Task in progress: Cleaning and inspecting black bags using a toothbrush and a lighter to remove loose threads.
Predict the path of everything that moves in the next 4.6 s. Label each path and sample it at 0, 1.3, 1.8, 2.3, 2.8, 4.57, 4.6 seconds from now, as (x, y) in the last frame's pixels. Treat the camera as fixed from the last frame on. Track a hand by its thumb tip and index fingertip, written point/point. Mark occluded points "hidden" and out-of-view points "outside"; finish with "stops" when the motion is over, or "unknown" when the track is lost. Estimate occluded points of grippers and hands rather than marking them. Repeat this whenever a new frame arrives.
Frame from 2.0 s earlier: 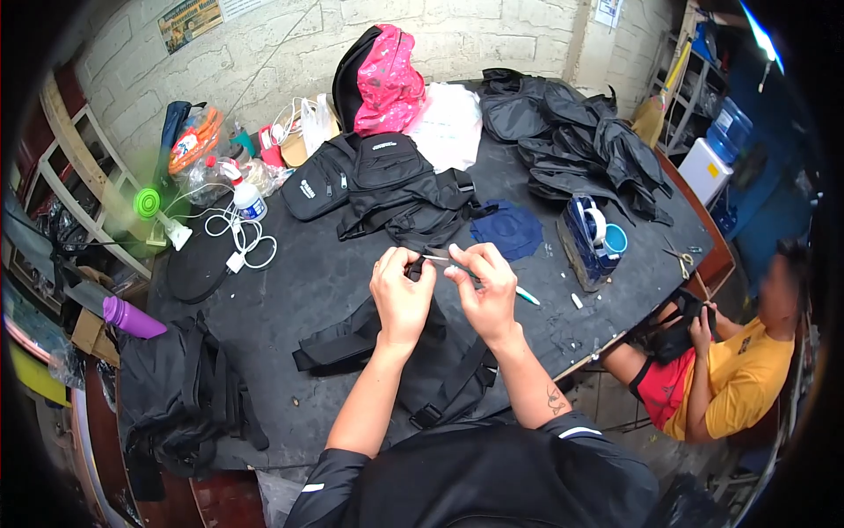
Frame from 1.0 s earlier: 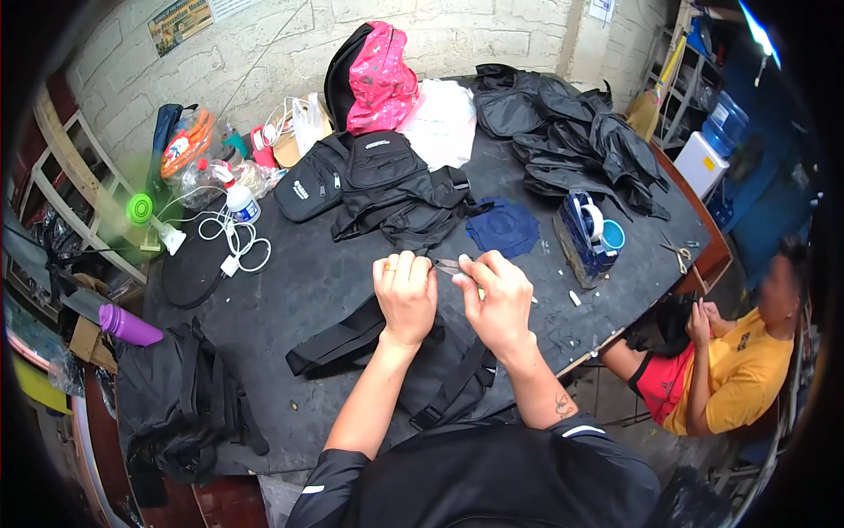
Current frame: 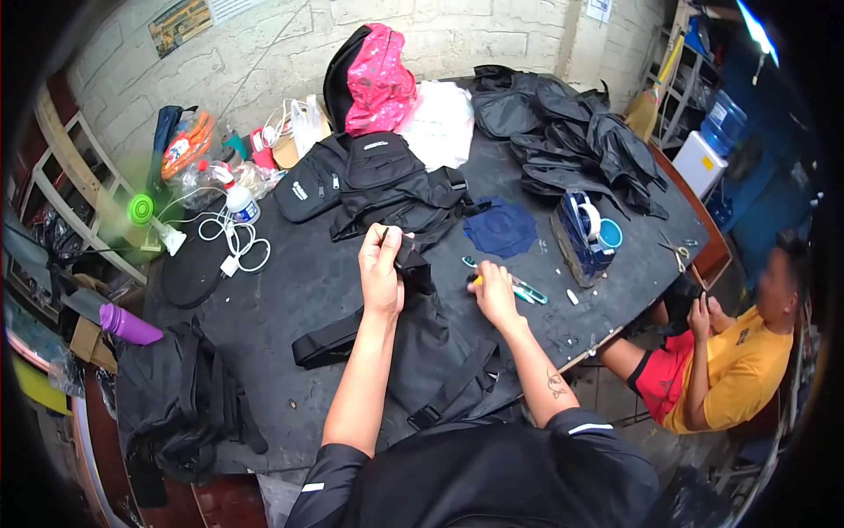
black sling bag: (433, 354) (419, 366) (418, 366) (424, 359) (418, 359) (405, 290) (405, 290)
yellow lighter: (479, 281) (418, 272) (416, 274) (456, 238) (428, 255) (498, 298) (501, 300)
left hand: (394, 227)/(397, 241) (384, 230)/(385, 239) (382, 231)/(384, 241) (420, 242)/(399, 231) (389, 223)/(388, 236) (397, 255)/(401, 252) (402, 275)/(406, 273)
right hand: (469, 287)/(477, 271) (401, 267)/(412, 254) (401, 266)/(411, 256) (434, 230)/(439, 242) (413, 246)/(423, 240) (489, 299)/(497, 285) (495, 302)/(503, 289)

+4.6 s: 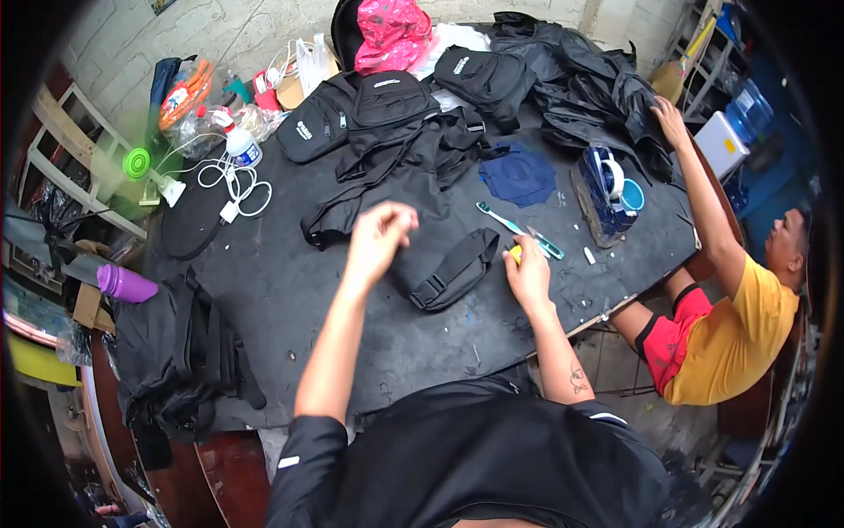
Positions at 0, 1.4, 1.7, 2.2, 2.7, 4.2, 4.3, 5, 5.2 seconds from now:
black sling bag: (415, 235) (395, 231) (393, 227) (392, 225) (385, 224) stops
yellow lighter: (516, 252) (474, 292) (489, 293) (489, 272) (490, 248) (473, 259) (474, 259) (503, 253) (497, 256)
left hand: (410, 218)/(416, 216) (456, 289)/(445, 248) (457, 274)/(452, 237) (440, 273)/(443, 256) (456, 237)/(456, 244) (442, 228)/(440, 236) (442, 229)/(440, 237) (483, 257)/(468, 238) (457, 232)/(457, 225)
right hand: (508, 254)/(517, 241) (467, 303)/(470, 262) (481, 294)/(475, 261) (488, 264)/(486, 267) (476, 251)/(477, 256) (458, 256)/(470, 247) (460, 256)/(472, 247) (492, 230)/(494, 240) (494, 233)/(480, 235)

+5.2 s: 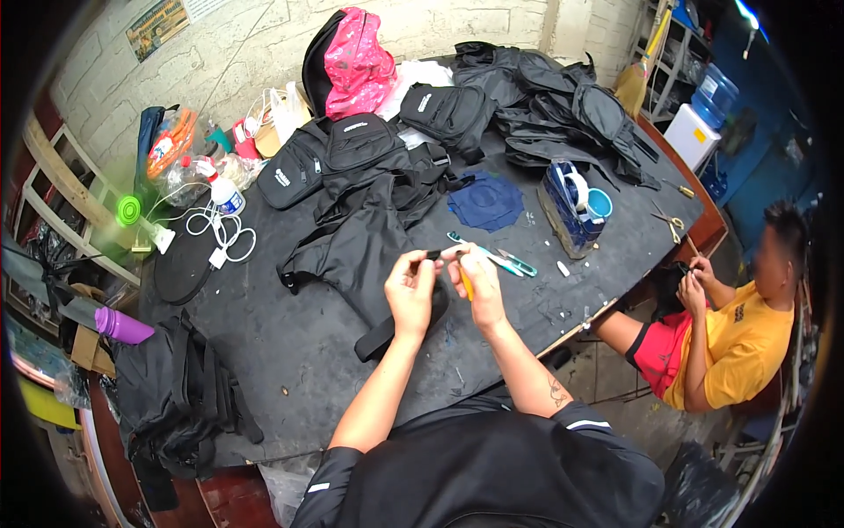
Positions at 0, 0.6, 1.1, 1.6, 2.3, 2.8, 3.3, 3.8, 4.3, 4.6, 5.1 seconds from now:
black sling bag: (360, 261) (359, 261) (359, 264) (381, 277) (130, 380) (143, 383) stops
yellow lighter: (467, 280) (446, 282) (451, 291) (455, 298) (452, 293) (450, 289) (442, 293) (448, 287) stops
black Yamaha sling bag: (363, 145) (363, 145) (363, 145) (363, 145) (363, 145) (363, 145) (362, 149) (323, 183) (341, 230) (338, 240) (332, 258)
left hand: (429, 262)/(429, 255) (415, 253)/(417, 266) (436, 275)/(437, 263) (365, 298)/(337, 294) (124, 403)/(113, 397) (108, 346)/(99, 336) (342, 152)/(315, 153) (304, 224)/(290, 197) (325, 258)/(325, 233) (314, 258)/(319, 232) (276, 270)/(299, 251)
right hand: (462, 259)/(450, 262) (433, 281)/(442, 268) (448, 270)/(452, 268) (432, 309)/(449, 288) (435, 303)/(440, 303) (443, 298)/(447, 280) (435, 300)/(443, 280) (441, 292)/(448, 274) (357, 278)/(367, 270) (392, 225)/(415, 204) (448, 218)/(458, 211)

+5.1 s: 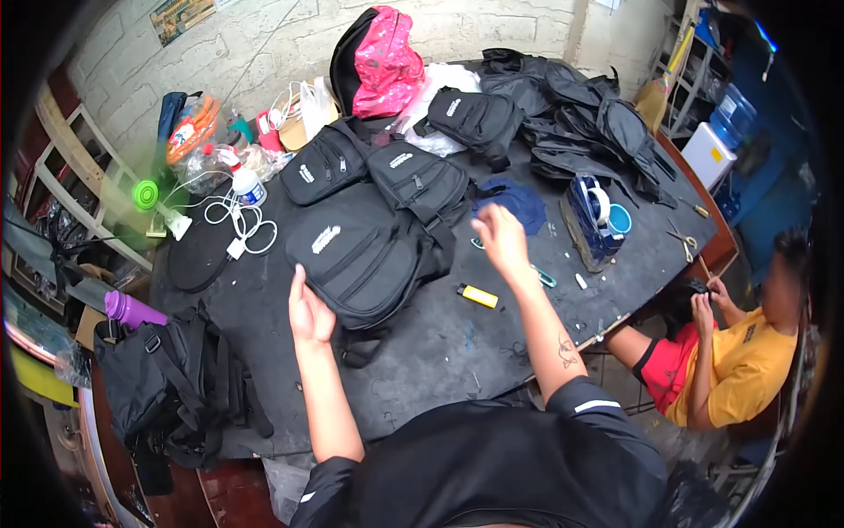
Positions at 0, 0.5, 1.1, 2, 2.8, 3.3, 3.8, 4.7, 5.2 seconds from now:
black Yamaha sling bag: (359, 257) (354, 263) (334, 254) (366, 248) (369, 270) (391, 313) (368, 319) (373, 233) (327, 289)
green and white toothbrush: (479, 244) (408, 314) (409, 315) (396, 280) (508, 294) stops
left hand: (301, 265)/(324, 248) (343, 317)/(354, 305) (334, 325)/(335, 270) (356, 335)/(364, 268) (326, 298)/(345, 267) (287, 297)/(261, 280) (311, 283)/(332, 269) (326, 319)/(332, 297) (325, 303)/(331, 271)
right hand: (475, 224)/(484, 219) (423, 316)/(433, 313) (424, 319)/(434, 317) (418, 273)/(431, 258) (485, 253)/(492, 239) (404, 266)/(400, 249) (379, 312)/(378, 282) (458, 224)/(425, 226) (413, 287)/(390, 301)

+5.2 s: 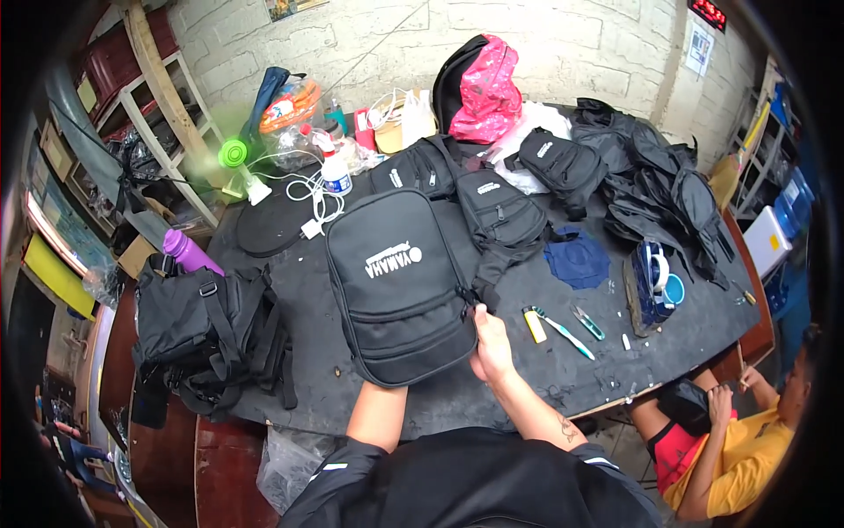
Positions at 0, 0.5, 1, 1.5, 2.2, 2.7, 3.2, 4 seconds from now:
green thread snips: (588, 323) (588, 323) (588, 323) (588, 323) (581, 314) (517, 283) (513, 298) (496, 311)
black Yamaha sling bag: (398, 286) (396, 285) (429, 302) (433, 309) (427, 309) (438, 304) stops
left hand: (394, 299)/(407, 271) (411, 304)/(422, 279) (438, 297)/(446, 272) (445, 295)/(451, 270) (462, 289)/(465, 262) (478, 297)/(479, 268) (468, 308)/(475, 295) (478, 292)/(484, 288)
right hand: (481, 306)/(456, 314) (499, 309)/(463, 308) (485, 265)/(482, 268) (509, 267)/(493, 270) (577, 324)/(584, 315) (506, 275)/(500, 266) (496, 284)/(488, 281) (492, 289)/(485, 281)

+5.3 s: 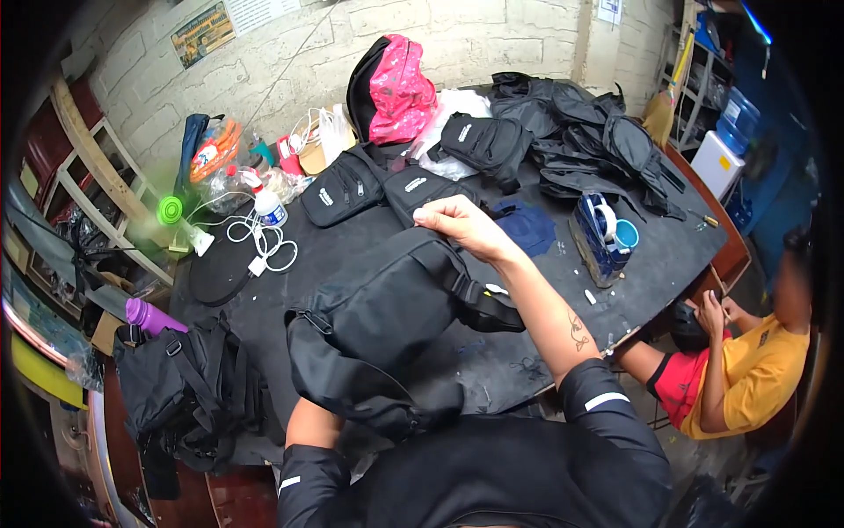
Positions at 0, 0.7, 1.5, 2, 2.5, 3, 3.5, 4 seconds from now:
black Yamaha sling bag: hidden (373, 306) (376, 319) (399, 291) (394, 297) (386, 291) (397, 287) (394, 286)
right hand: (418, 218)/(415, 233) (446, 240)/(410, 232) (457, 255)/(416, 244) (462, 202)/(448, 208) (433, 222)/(406, 255) (418, 199)/(410, 199) (396, 228)/(407, 218) (440, 234)/(439, 231)

